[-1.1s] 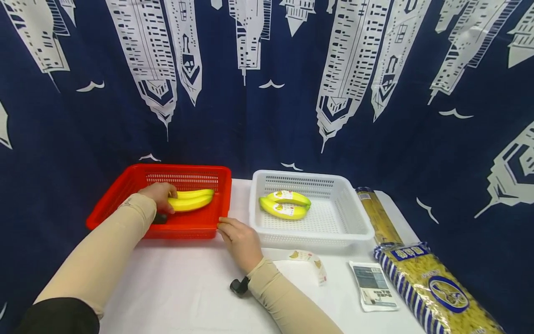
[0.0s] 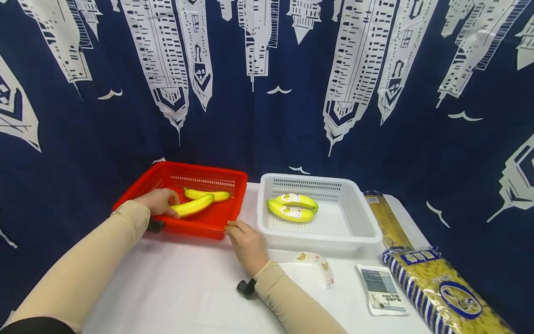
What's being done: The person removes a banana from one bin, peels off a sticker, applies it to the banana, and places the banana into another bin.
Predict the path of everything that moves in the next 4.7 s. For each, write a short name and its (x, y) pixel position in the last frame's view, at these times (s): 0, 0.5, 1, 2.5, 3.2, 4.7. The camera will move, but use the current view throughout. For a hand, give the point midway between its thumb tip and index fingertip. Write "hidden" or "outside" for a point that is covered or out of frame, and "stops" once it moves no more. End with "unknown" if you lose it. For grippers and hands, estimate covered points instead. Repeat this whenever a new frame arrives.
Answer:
yellow banana: (192, 207) (194, 198) (217, 197) (253, 284) (254, 290) (252, 292)
strip of sticker backing paper: (308, 259) (308, 259) (308, 259) (308, 259) (299, 257) (257, 254)
left hand: (185, 212) (188, 206) (214, 209) (243, 283) (245, 283) (260, 266)
right hand: (232, 230) (231, 230) (265, 211) (285, 277) (313, 251) (269, 269)

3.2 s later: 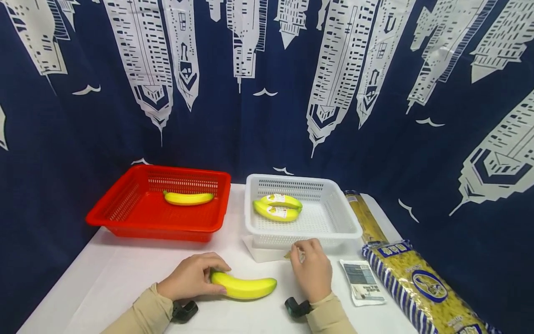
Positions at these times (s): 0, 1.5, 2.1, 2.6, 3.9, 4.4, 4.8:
strip of sticker backing paper: (286, 254) (247, 253) (243, 251) (239, 255) (245, 253) (252, 255) (255, 257)
left hand: (234, 282) (249, 265) (243, 260) (238, 256) (247, 268) (250, 273) (250, 275)
right hand: (299, 248) (259, 267) (258, 267) (255, 269) (258, 270) (253, 274) (251, 277)

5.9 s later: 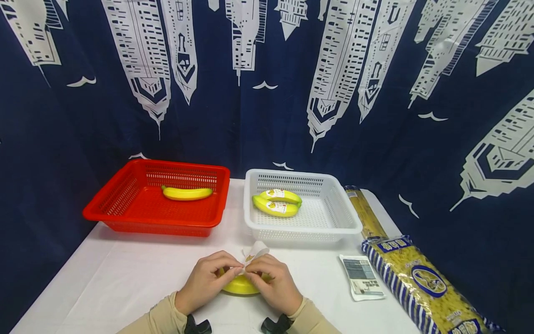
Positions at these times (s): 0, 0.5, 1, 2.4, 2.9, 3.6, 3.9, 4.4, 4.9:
left hand: (248, 270) (245, 266) (244, 265) (242, 264) stops
right hand: (250, 272) (251, 271) (255, 269) (261, 262) (263, 261) (266, 259) (268, 258) (270, 257) (273, 254)

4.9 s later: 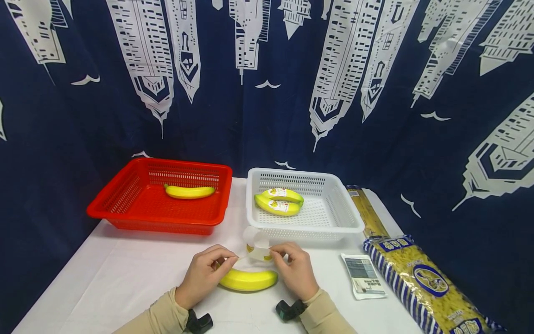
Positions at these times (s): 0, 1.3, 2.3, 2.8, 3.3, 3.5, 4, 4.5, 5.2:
strip of sticker backing paper: (257, 244) (264, 248) (254, 247) (248, 249) stops
white banana label sticker: (249, 261) (247, 258) (247, 264) (250, 265) (249, 258) (250, 259) (252, 266) (248, 270) (246, 273)
right hand: (276, 252) (284, 247) (278, 250) (270, 256) (264, 262) (266, 261) (267, 259) (263, 265) (261, 269)

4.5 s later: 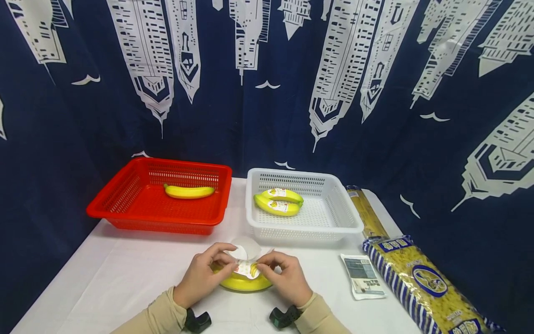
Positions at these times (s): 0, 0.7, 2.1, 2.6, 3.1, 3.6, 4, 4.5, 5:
white banana label sticker: (247, 270) (245, 273) (243, 280) (243, 281) (245, 276) (244, 274) (245, 275) (247, 274) (243, 277)
left hand: (243, 259) (244, 264) (242, 279) (243, 281) (245, 277) stops
right hand: (262, 265) (260, 269) (256, 281) (256, 282) (256, 279) (257, 275) (257, 274) (257, 271) (254, 276)

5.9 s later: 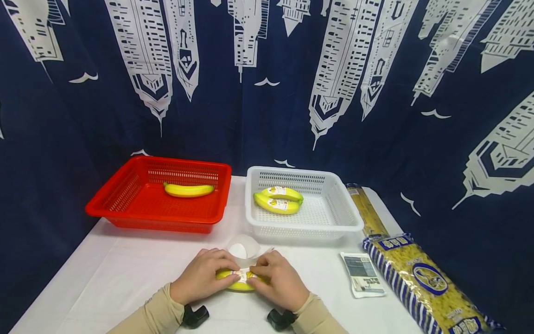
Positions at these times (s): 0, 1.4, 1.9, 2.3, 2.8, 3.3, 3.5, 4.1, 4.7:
yellow banana: (242, 281) (248, 282) (264, 283) (286, 284) (295, 273) (289, 205) (285, 202) (278, 215) (276, 216)
white banana label sticker: (244, 276) (252, 279) (268, 280) (290, 281) (301, 272) (294, 204) (289, 200) (280, 213) (279, 215)
left hand: (245, 276) (245, 274) (248, 245) (260, 222) stops
right hand: (254, 276) (265, 278) (288, 282) (307, 285) (318, 274) (311, 211) (306, 204) (297, 214) (296, 217)

